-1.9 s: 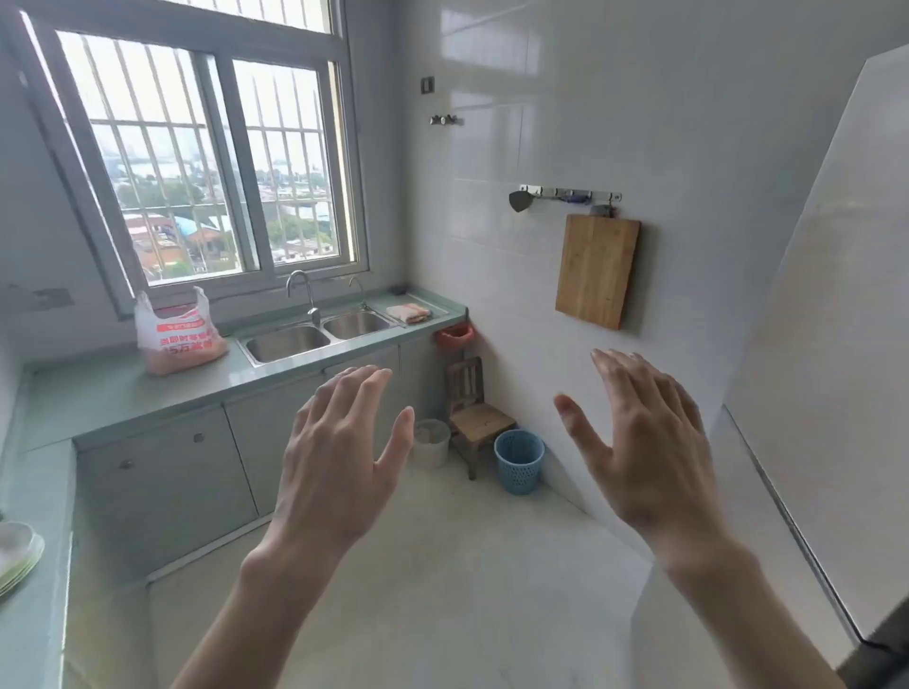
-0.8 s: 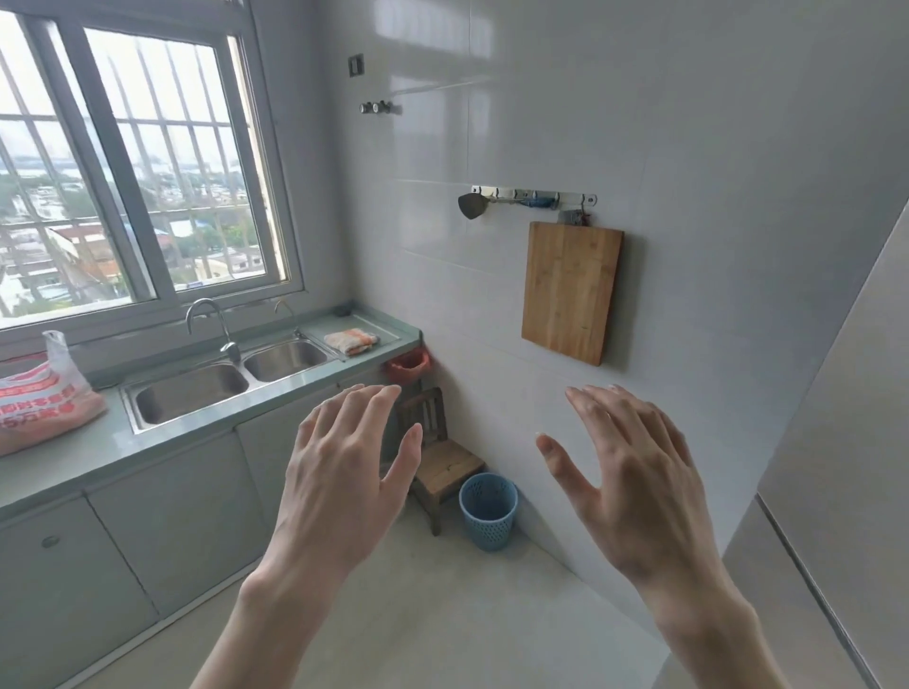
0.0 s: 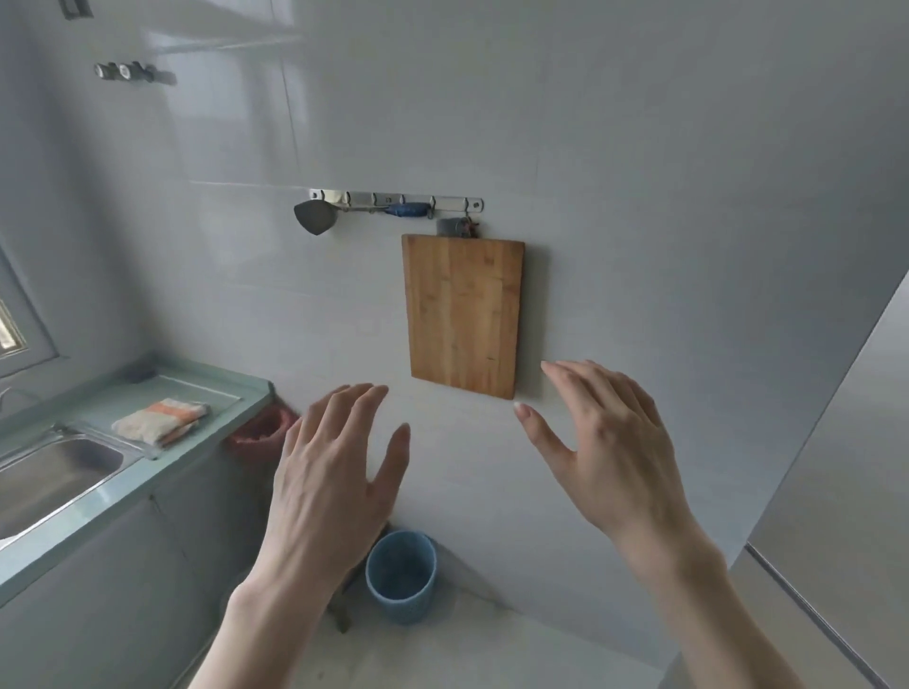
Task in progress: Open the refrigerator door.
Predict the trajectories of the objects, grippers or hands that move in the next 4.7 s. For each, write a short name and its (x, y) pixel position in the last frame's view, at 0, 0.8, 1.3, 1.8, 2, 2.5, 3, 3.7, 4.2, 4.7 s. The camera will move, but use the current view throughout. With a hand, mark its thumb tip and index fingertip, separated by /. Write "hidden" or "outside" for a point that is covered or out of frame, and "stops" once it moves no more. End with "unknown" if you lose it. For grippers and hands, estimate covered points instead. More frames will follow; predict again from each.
refrigerator upper door: (849, 497) (849, 497) (849, 497) (849, 497) (849, 497) outside outside outside outside hidden
left hand: (399, 428)/(382, 390) (587, 330)/(577, 308) (704, 341)/(702, 321) (823, 334)/(836, 313) (869, 331)/(889, 310) (881, 363)/(897, 302) (796, 411)/(827, 313) (647, 513)/(704, 416) (602, 497)/(666, 463) (624, 538)/(694, 503)
right hand: (530, 405)/(554, 370) (670, 333)/(701, 320) (745, 338)/(787, 320) (867, 344)/outside (900, 359)/outside (882, 359)/outside (811, 365)/outside (682, 452)/outside (671, 633)/outside unknown

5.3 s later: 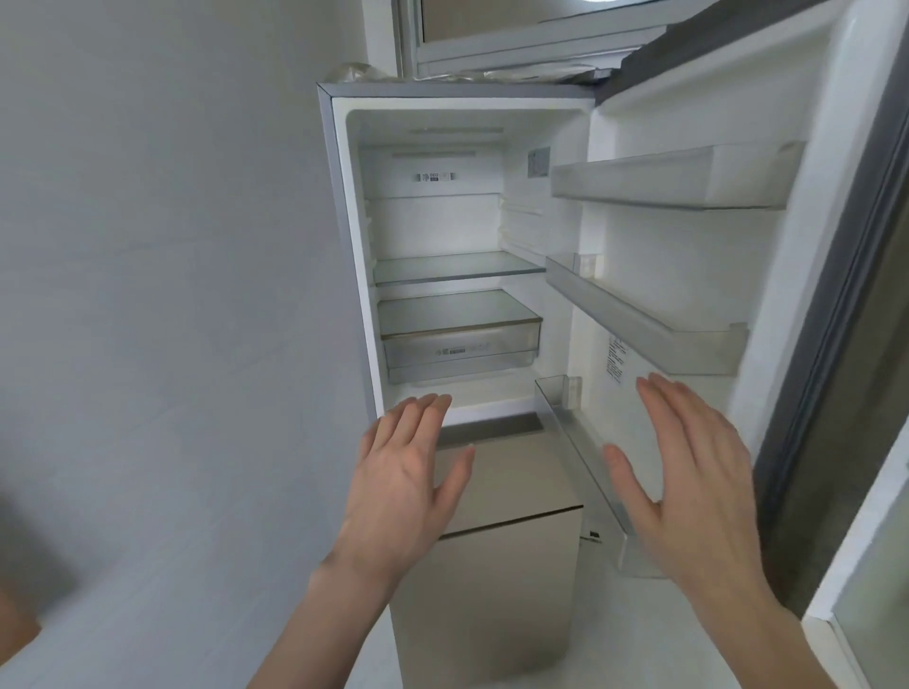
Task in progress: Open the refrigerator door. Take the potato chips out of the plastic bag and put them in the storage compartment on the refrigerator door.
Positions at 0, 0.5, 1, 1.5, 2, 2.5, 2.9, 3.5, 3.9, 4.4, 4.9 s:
left hand: (463, 447)/(443, 405) (334, 412)/(315, 380) (170, 448)/(135, 422) outside unknown
right hand: (614, 447)/(644, 390) (419, 397)/(443, 357) (255, 409)/(277, 369) (9, 533)/(29, 471) unknown

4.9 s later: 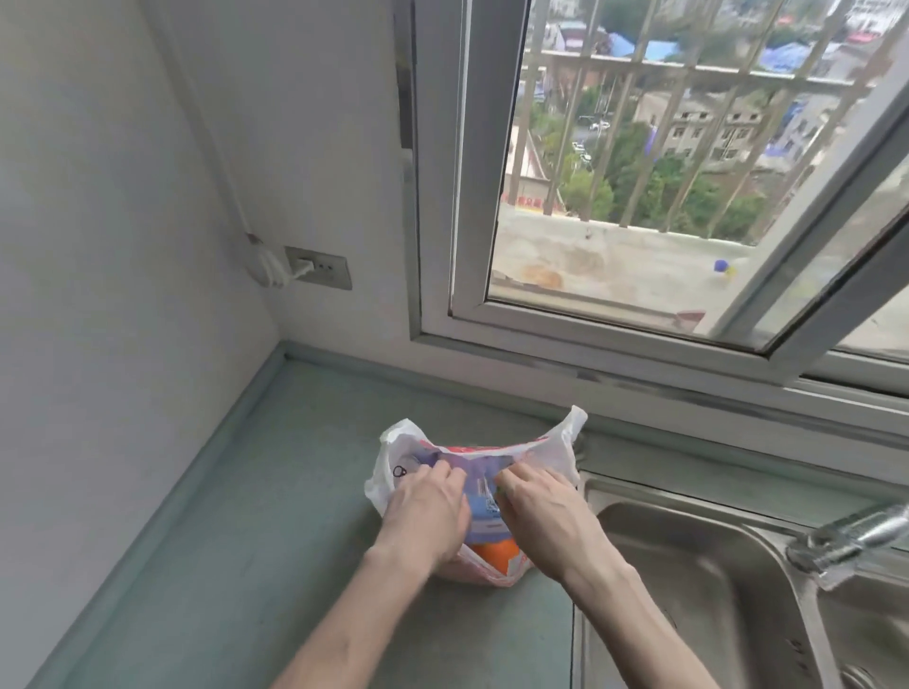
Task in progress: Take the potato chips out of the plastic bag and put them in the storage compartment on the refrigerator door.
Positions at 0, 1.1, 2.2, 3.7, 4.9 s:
blue bag of Lay's potato chips: (483, 497) (466, 486) (525, 471) outside hidden
left hand: (462, 487)/(460, 479) (449, 498)/(427, 492) (496, 499)/(484, 447) outside unknown
right hand: (508, 512)/(511, 515) (485, 479)/(499, 500) (543, 481)/(539, 441) outside unknown

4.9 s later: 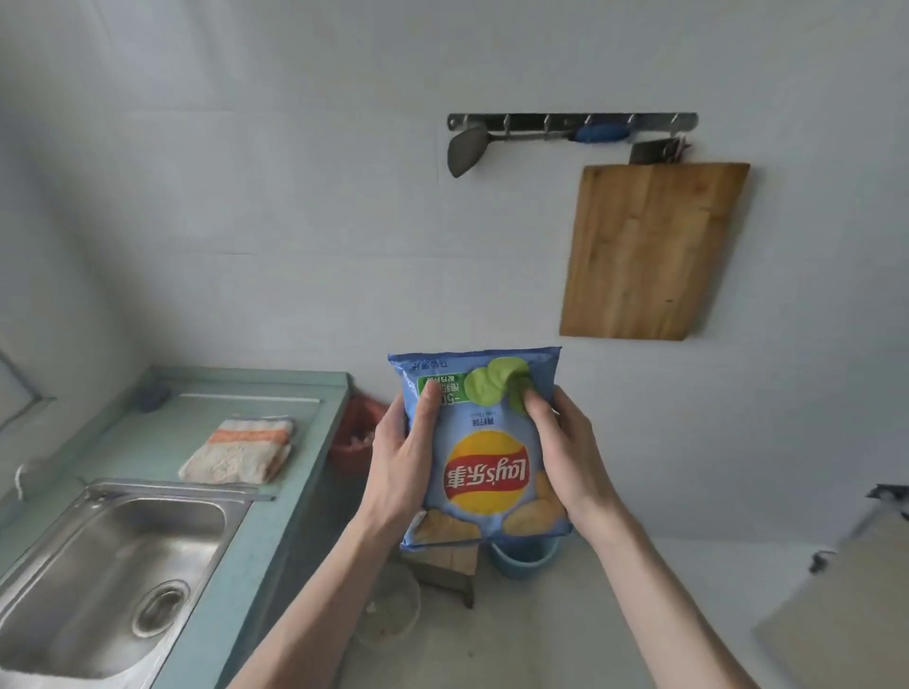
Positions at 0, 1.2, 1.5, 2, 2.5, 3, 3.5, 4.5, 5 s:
blue bag of Lay's potato chips: (480, 448) outside outside outside outside outside outside outside outside
left hand: (436, 384)/(459, 391) outside outside outside outside outside outside outside outside
right hand: (527, 389)/(509, 395) outside outside outside outside outside outside outside unknown

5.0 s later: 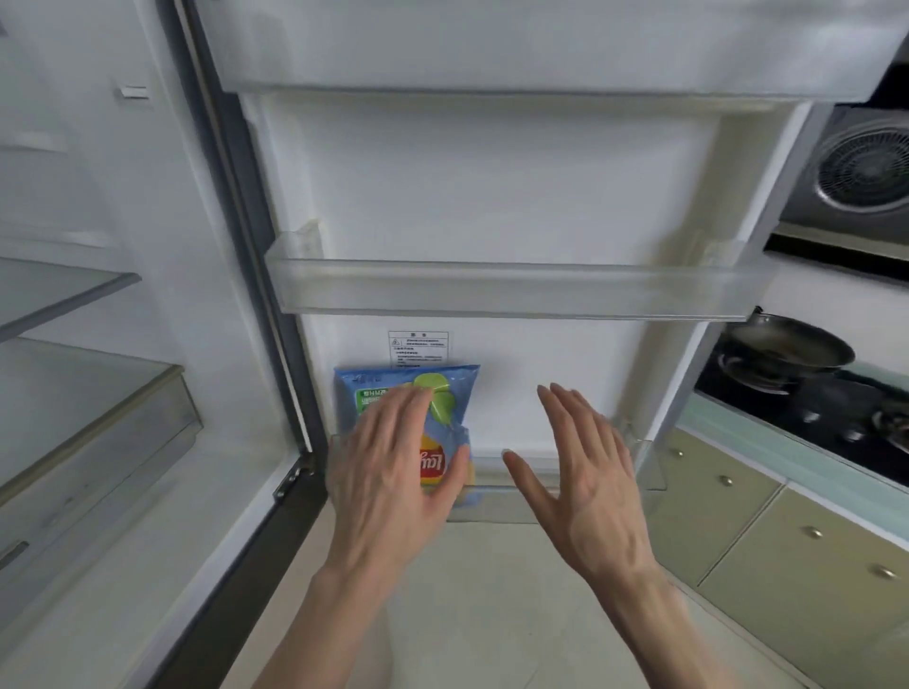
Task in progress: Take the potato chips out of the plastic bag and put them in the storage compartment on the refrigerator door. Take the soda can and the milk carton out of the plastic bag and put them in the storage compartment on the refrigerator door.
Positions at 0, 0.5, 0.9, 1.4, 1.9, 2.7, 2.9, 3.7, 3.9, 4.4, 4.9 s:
left hand: (458, 440)/(428, 392) (830, 531)/(771, 451) outside unknown
right hand: (513, 452)/(547, 393) outside outside unknown

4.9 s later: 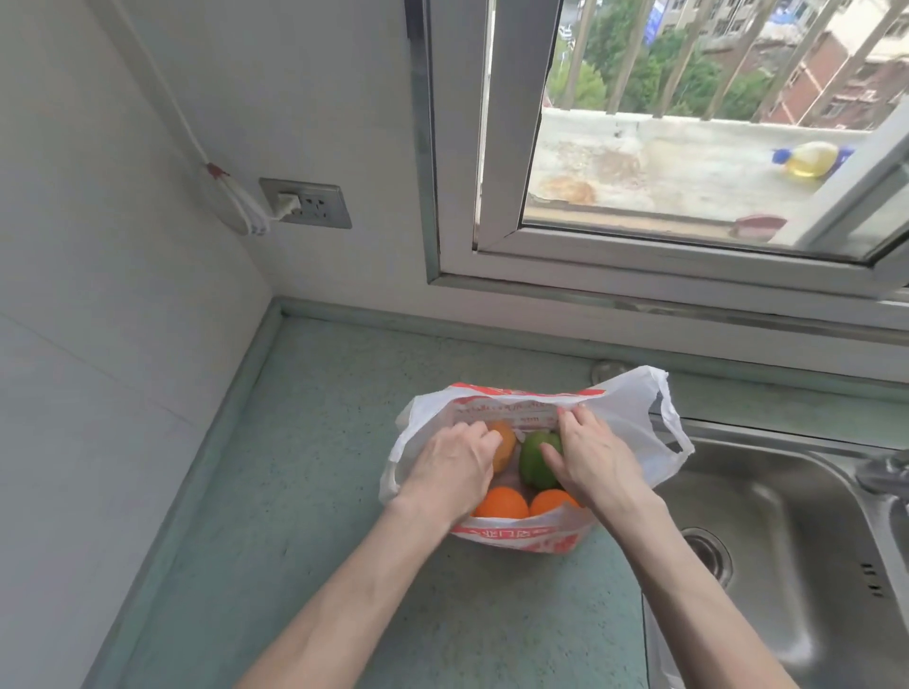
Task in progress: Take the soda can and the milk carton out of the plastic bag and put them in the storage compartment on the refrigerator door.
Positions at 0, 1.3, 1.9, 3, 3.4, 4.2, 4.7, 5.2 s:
blue and purple soda can: hidden hidden (506, 446) outside outside hidden hidden hidden
small white milk carton: hidden (568, 430) (577, 427) outside outside hidden hidden hidden
left hand: (484, 446)/(492, 441) (441, 445)/(459, 416) (494, 456)/(507, 414) outside/(792, 633) outside unknown
right hand: (543, 441)/(558, 418) (592, 427)/(583, 438) (591, 435)/(594, 409) outside unknown

